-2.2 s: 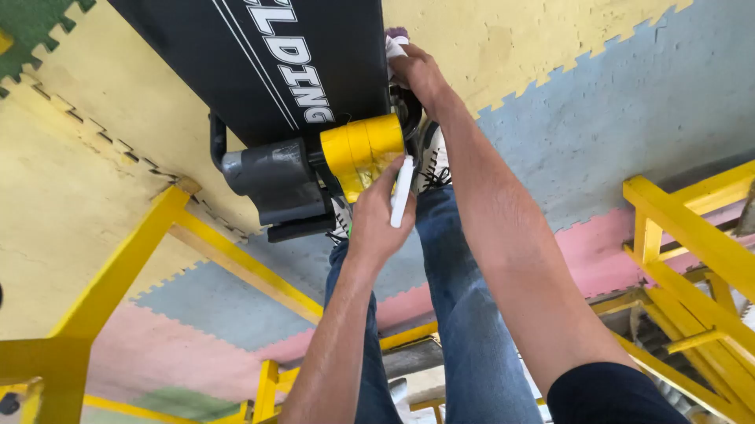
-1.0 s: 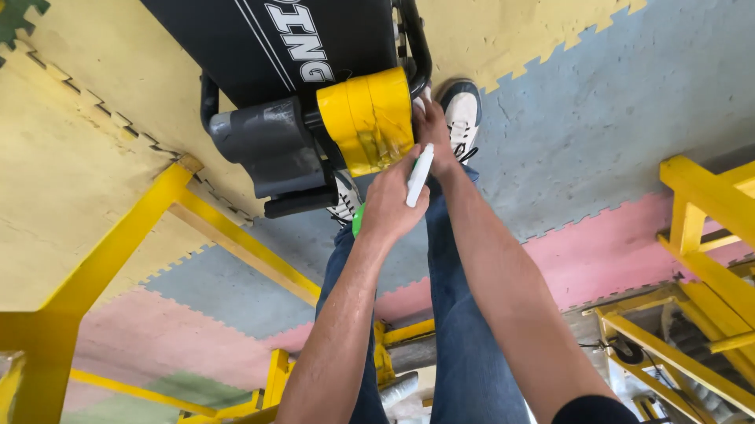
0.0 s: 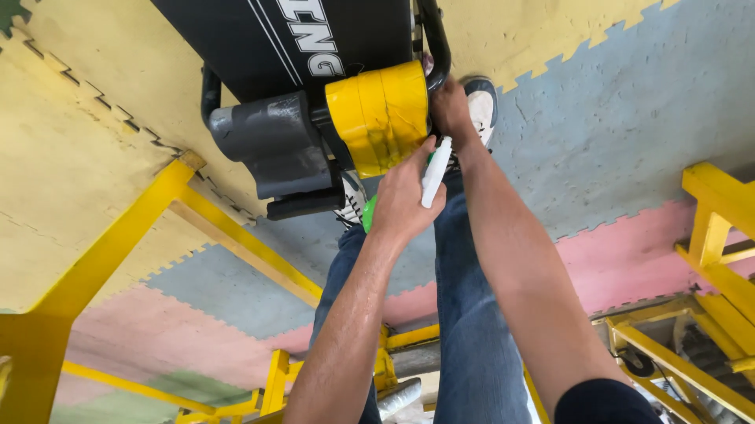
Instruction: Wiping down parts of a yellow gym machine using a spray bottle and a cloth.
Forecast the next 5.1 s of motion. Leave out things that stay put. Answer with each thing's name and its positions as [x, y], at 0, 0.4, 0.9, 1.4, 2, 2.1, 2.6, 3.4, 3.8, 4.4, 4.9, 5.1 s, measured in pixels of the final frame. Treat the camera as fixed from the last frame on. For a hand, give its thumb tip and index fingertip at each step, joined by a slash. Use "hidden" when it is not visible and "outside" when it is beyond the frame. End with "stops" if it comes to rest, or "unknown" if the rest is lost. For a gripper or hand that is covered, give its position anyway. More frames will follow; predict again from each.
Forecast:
green spray bottle with white nozzle: [422, 185] [430, 184] [447, 195] outside hidden hidden hidden hidden hidden hidden hidden hidden
purple and white cloth: [428, 65] [448, 95] [440, 120] [630, 20] hidden hidden hidden hidden hidden hidden hidden hidden
left hand: [434, 184]/[432, 137] [445, 183]/[438, 135] [460, 191]/[447, 133] outside/[640, 223] unknown
right hand: [428, 80]/[426, 78] [439, 90]/[427, 85] [446, 136]/[442, 108] outside unknown

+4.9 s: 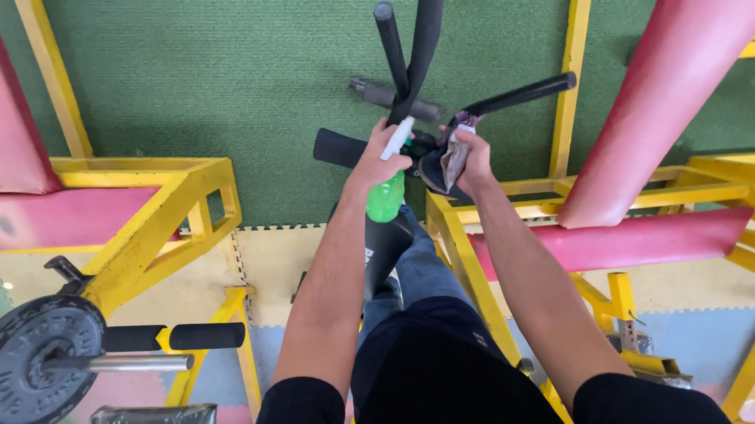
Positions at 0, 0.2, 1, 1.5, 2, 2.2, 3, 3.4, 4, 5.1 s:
green spray bottle with white nozzle: [388, 174] [396, 175] [284, 192] [254, 185] [237, 202] [242, 218] [303, 295] [376, 312] [415, 289] [447, 248]
purple and white cloth: [449, 155] [451, 154] [321, 151] [279, 147] [273, 148] [301, 157] [358, 236] [433, 298] [499, 302] [460, 235]
black exercise bench with handlebars: [383, 236] [388, 240] [335, 248] [317, 246] [304, 254] [285, 233] stops
left hand: [406, 163]/[409, 135] [413, 164]/[419, 129] [285, 176]/[268, 134] [252, 168]/[234, 130] [245, 185]/[220, 145] [252, 208]/[246, 176] [314, 293]/[328, 268] [390, 312]/[406, 294] [437, 298]/[444, 291] [456, 249]/[461, 240]
right hand: [461, 131]/[450, 130] [457, 132]/[443, 131] [310, 131]/[312, 139] [267, 130]/[269, 137] [262, 132]/[265, 134] [298, 144]/[300, 142] [359, 256]/[355, 226] [431, 315]/[449, 293] [499, 327]/[519, 297] [440, 243]/[445, 225]

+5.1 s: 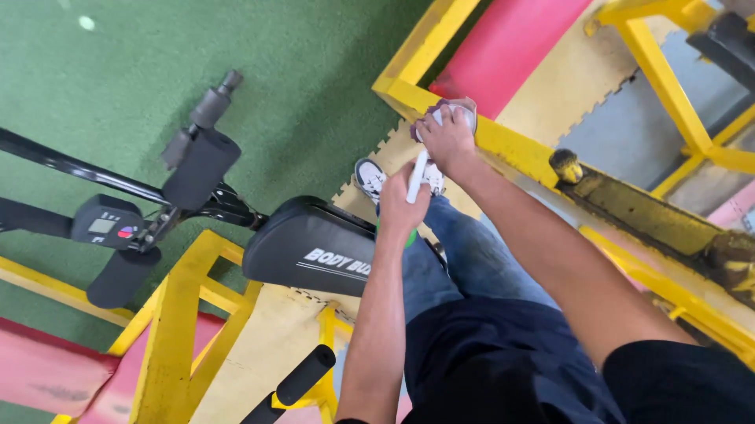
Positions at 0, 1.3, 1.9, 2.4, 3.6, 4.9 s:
green spray bottle with white nozzle: [414, 191] [394, 221] [397, 212] [398, 209] [432, 224] [462, 225]
purple and white cloth: [448, 115] [439, 110] [439, 123] [452, 124] [464, 162] [530, 203]
left hand: [424, 183]/[425, 160] [402, 216]/[402, 192] [404, 207]/[401, 185] [406, 205]/[399, 182] [437, 218]/[422, 199] [476, 214]/[468, 201]
right hand: [433, 150]/[421, 123] [415, 122]/[413, 101] [428, 136]/[415, 114] [438, 142]/[431, 119] [445, 183]/[434, 159] [525, 222]/[502, 213]

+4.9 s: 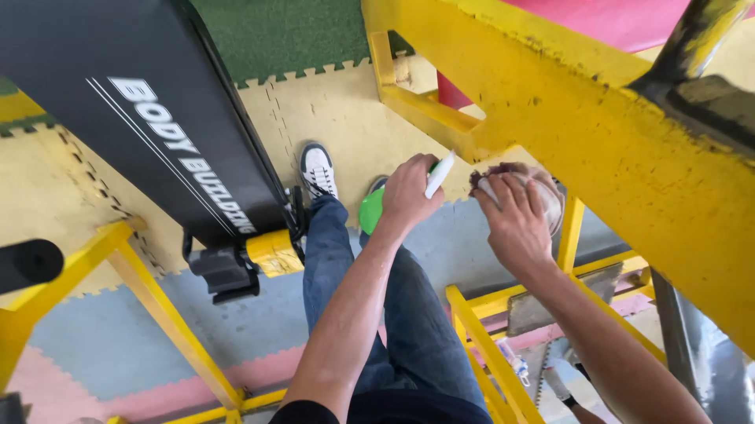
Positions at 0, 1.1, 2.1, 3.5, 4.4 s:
green spray bottle with white nozzle: [407, 194] [400, 194] [401, 188] [400, 226] [473, 250]
purple and white cloth: [521, 191] [459, 136] [466, 123] [457, 155] [515, 156]
left hand: [434, 187]/[436, 166] [411, 187]/[403, 161] [414, 184]/[406, 156] [414, 222]/[420, 187] [494, 250]/[519, 202]
right hand: [496, 217]/[478, 191] [475, 162]/[457, 140] [440, 124]/[451, 110] [500, 147]/[485, 137] [545, 119]/[515, 122]

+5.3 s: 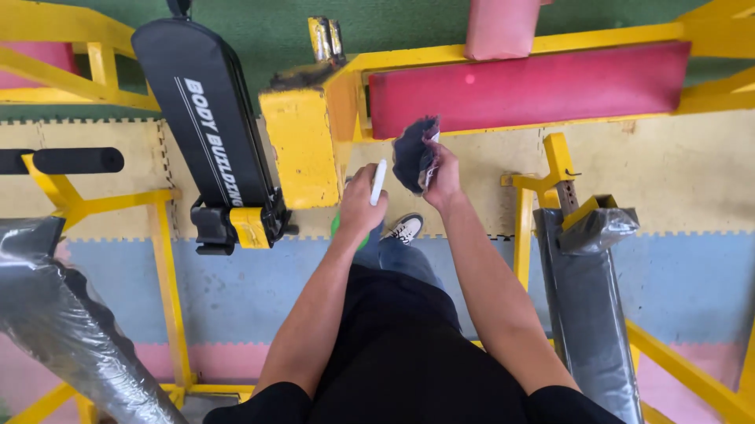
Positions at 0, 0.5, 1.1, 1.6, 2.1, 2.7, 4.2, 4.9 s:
green spray bottle with white nozzle: [368, 197] [390, 186] [406, 196] [424, 206] [426, 210] [425, 210] [440, 169] [436, 141]
purple and white cloth: [416, 154] [418, 146] [422, 164] [403, 176] [408, 185] [404, 186] [408, 120] [397, 101]
left hand: [380, 191]/[378, 166] [394, 182]/[389, 167] [411, 186]/[397, 177] [428, 202]/[414, 187] [430, 208]/[417, 193] [431, 207]/[417, 194] [446, 167]/[429, 142] [439, 140]/[425, 120]
right hand: [428, 140]/[407, 139] [419, 136]/[406, 144] [423, 154]/[424, 162] [403, 166]/[393, 164] [411, 179]/[399, 171] [404, 182]/[394, 182] [416, 119]/[405, 119] [400, 93]/[384, 104]

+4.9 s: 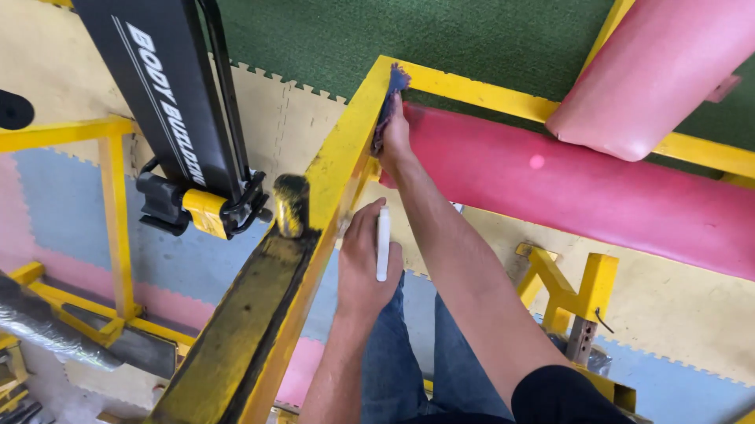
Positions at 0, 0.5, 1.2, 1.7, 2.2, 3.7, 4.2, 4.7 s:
green spray bottle with white nozzle: [381, 246] [398, 222] [398, 242] [383, 288] [324, 345] [296, 282] [421, 164] [455, 126]
purple and white cloth: [390, 104] [372, 86] [384, 85] [386, 115] [348, 136] [346, 69] [527, 90] [526, 58]
left hand: [389, 245]/[381, 201] [410, 214]/[396, 180] [408, 235]/[388, 191] [402, 280]/[371, 226] [337, 350]/[316, 271] [311, 291]/[301, 221] [438, 141]/[437, 109] [465, 109]/[464, 91]
right hand: [397, 96]/[372, 99] [383, 74]/[373, 63] [395, 68]/[383, 58] [390, 103]/[365, 101] [358, 122]/[323, 120] [337, 35]/[321, 44] [533, 70]/[519, 68] [528, 51]/[522, 45]

